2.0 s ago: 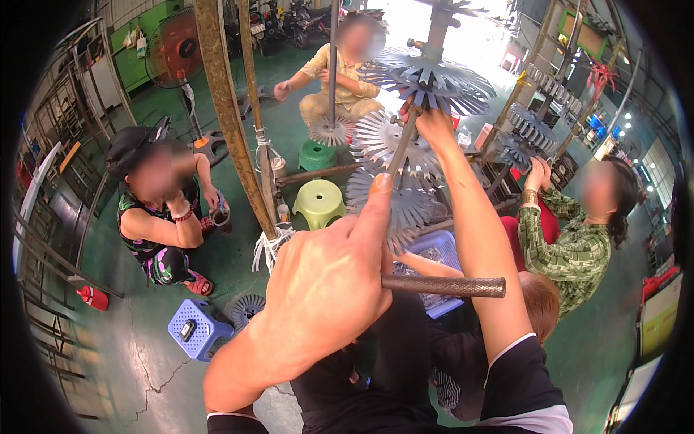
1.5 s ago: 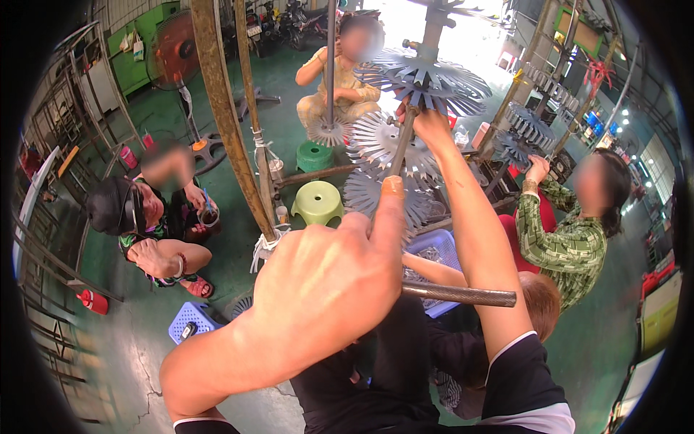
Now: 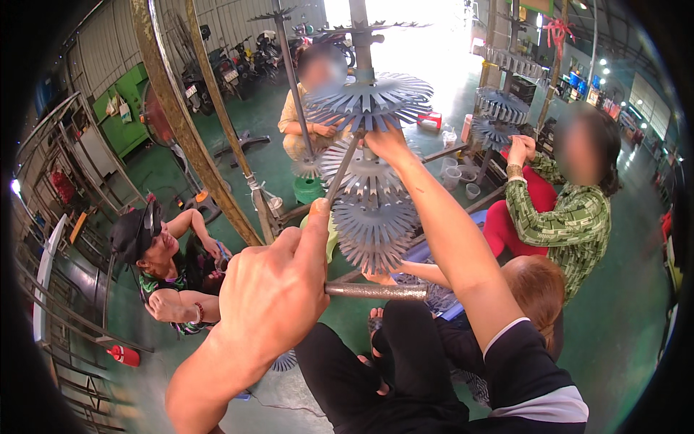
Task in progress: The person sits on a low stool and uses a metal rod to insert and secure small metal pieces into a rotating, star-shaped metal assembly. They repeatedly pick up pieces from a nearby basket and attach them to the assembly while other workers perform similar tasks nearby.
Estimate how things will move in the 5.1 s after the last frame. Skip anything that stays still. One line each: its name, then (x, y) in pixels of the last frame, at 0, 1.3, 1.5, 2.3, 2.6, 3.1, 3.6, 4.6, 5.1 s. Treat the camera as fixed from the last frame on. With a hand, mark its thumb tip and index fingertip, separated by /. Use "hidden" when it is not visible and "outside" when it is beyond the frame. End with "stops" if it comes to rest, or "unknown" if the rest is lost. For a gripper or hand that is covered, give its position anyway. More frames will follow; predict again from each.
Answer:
metal T-handle socket wrench: (332, 193) (331, 204) (333, 212) (329, 233) (332, 227) (331, 244) (317, 272) (366, 248) (383, 221)
left hand: (311, 266)/(319, 205) (287, 247)/(267, 202) (231, 250)/(245, 215) (261, 216)/(254, 214) (288, 218)/(274, 210) (300, 232)/(296, 212) (204, 275)/(220, 259) unknown
right hand: (362, 129)/(361, 132) (333, 261)/(343, 235) (341, 269)/(355, 257) (333, 276)/(348, 287) (334, 276)/(331, 285) (340, 288)/(325, 298) (344, 203)/(319, 210) (372, 178)/(355, 193) (391, 142)/(366, 157)

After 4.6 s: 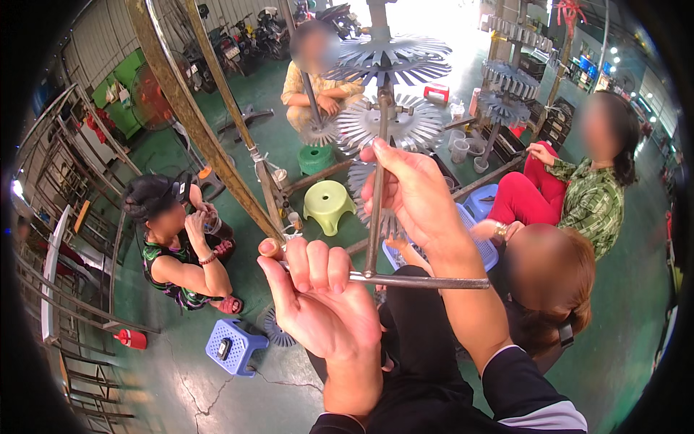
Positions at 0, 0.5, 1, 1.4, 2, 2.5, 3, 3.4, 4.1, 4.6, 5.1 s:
metal T-handle socket wrench: (375, 222) (397, 191) (410, 176) (375, 160) (354, 180) (334, 201) (330, 209) (332, 215) (336, 199) (278, 253) (278, 232)
metal pole rack with star-shaped discs: (389, 122) (389, 122) (389, 122) (389, 122) (389, 122) (389, 122) (389, 122) (389, 122) (389, 122) (377, 132) (381, 130)
right hand: (382, 143)/(362, 160) (404, 101)/(375, 119) (410, 97)/(381, 120) (464, 91)/(432, 103) (400, 240)/(424, 227) (380, 261)/(392, 264) (344, 276)/(376, 286) (346, 274)/(379, 286) (337, 282)/(362, 264) (377, 122)/(398, 106) (370, 97)/(389, 104)

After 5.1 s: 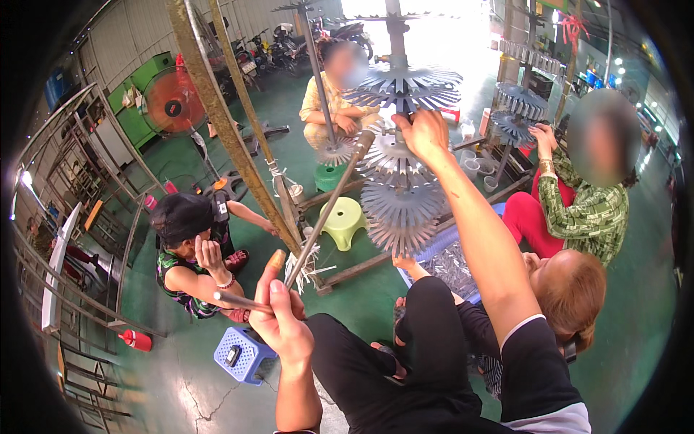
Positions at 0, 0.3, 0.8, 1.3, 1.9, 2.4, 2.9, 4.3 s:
metal T-handle socket wrench: (313, 237) (308, 210) (328, 187) (341, 161) (351, 156) (365, 161) (371, 166) (317, 177)
metal pole rack with star-shaped discs: (402, 149) (396, 148) (394, 146) (396, 148) (388, 137) stops
left hand: (273, 282)/(275, 259) (273, 246)/(281, 228) (289, 218)/(299, 206) (305, 201)/(311, 173) (318, 196)/(327, 162) (332, 211)/(314, 170) (334, 239)/(346, 202) (229, 163)/(242, 178)
right hand: (393, 117)/(409, 124) (392, 118)/(404, 123) (390, 118)/(392, 123) (392, 120)/(394, 117) (379, 239)/(386, 196) (347, 246)/(357, 224) (373, 267)/(358, 233) (316, 220)/(334, 232)

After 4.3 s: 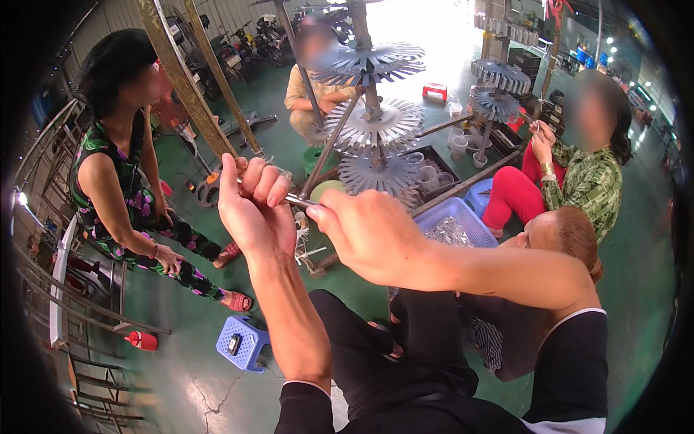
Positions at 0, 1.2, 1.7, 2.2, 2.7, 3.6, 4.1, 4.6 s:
metal T-handle socket wrench: (319, 165) (318, 152) (307, 149) (308, 144) (312, 135) (314, 341) (336, 279) (327, 266)
left hand: (227, 156)/(241, 171) (282, 137)/(268, 138) (276, 145)/(268, 146) (274, 142)/(268, 145) (286, 138)/(275, 121) (300, 353)/(299, 347) (332, 281)/(332, 279) (330, 268)/(330, 267)
right hand: (321, 209)/(339, 219) (284, 206)/(296, 215) (267, 200)/(280, 204) (251, 199)/(254, 191) (257, 197)/(264, 189) (437, 298)/(443, 279) (444, 298)/(451, 280) (455, 309)/(464, 291)

